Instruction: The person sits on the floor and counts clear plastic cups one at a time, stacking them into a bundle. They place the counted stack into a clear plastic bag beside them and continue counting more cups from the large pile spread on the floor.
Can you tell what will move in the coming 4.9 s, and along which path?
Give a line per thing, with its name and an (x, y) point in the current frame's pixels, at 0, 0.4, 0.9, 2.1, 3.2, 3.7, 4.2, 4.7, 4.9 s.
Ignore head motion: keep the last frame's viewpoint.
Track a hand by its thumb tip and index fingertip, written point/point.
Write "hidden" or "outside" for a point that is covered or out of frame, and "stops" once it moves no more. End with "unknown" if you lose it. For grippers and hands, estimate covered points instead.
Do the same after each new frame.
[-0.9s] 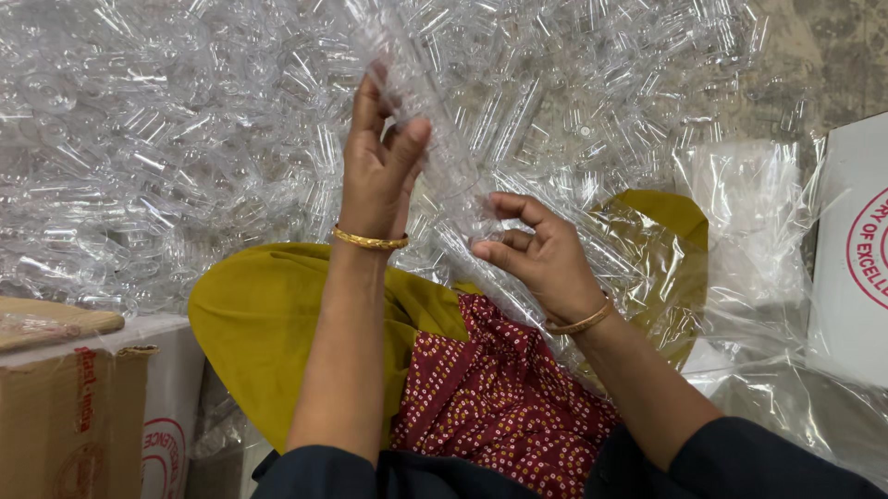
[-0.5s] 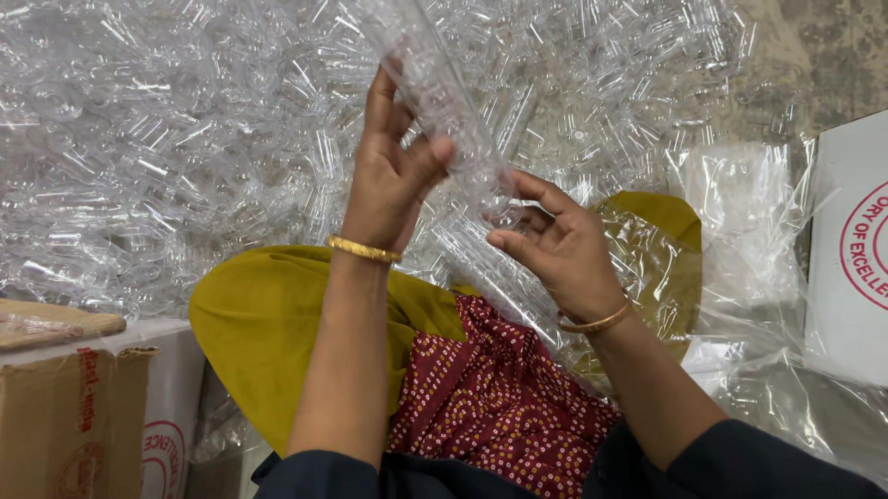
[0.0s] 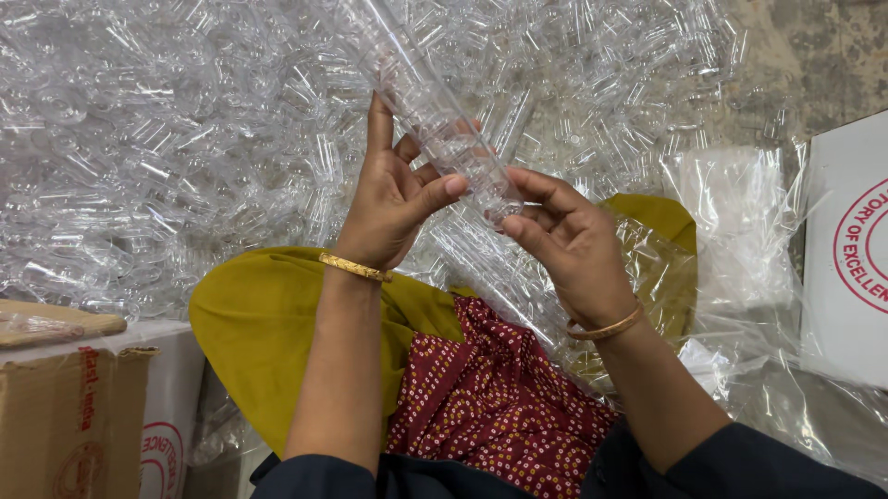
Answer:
stack of clear plastic cups: (427, 105) (394, 92) (347, 64) (424, 87) (435, 105) (446, 116) (456, 149) (439, 152) (415, 92)
left hand: (465, 184)/(390, 73) (451, 173)/(355, 66) (427, 175)/(352, 86) (422, 140)/(418, 97) (422, 137)/(435, 106) (431, 153)/(448, 115) (448, 178)/(437, 121) (426, 138)/(423, 108) (432, 155)/(419, 116)
right hand: (507, 224)/(509, 174) (522, 242)/(518, 202) (877, 96)/(886, 72) (474, 238)/(474, 194) (482, 250)/(479, 209) (486, 263)/(476, 227) (466, 281)/(500, 163) (483, 294)/(482, 174) (552, 225)/(597, 93)

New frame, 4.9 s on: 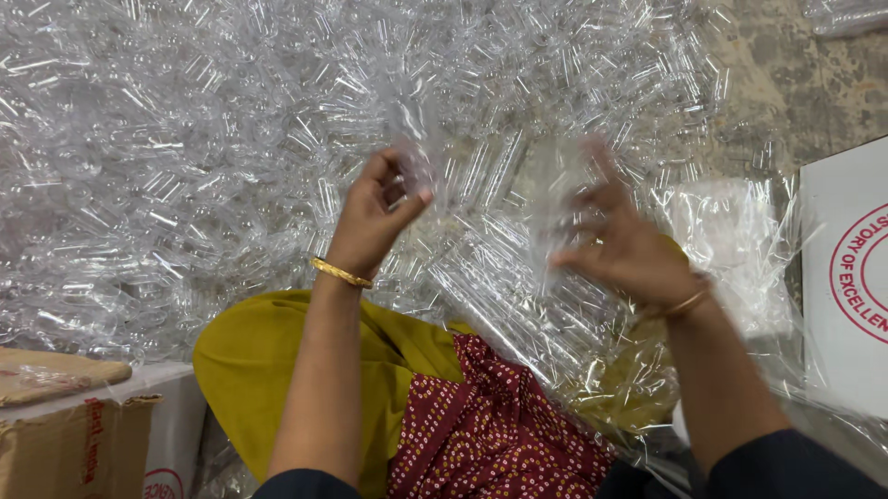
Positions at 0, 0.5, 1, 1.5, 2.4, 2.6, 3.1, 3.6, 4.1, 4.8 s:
stack of clear plastic cups: (412, 136) (497, 140) (410, 107) (392, 106) (385, 117) (410, 137) (406, 193) (399, 191) (407, 198) (409, 200)
left hand: (430, 194)/(417, 157) (464, 252)/(458, 197) (462, 213)/(434, 160) (452, 210)/(426, 162) (451, 220)/(433, 179) (459, 241)/(446, 198) (362, 143)/(359, 106) (332, 154)/(331, 113) (345, 160)/(361, 120) (352, 167)/(385, 139)
right hand: (548, 261)/(586, 135) (487, 193)/(597, 71) (533, 256)/(538, 227) (757, 138)/(754, 120) (479, 258)/(474, 224) (480, 256)/(475, 221) (469, 290)/(460, 264) (472, 313)/(459, 281) (466, 316)/(464, 278) (464, 314)/(455, 281)

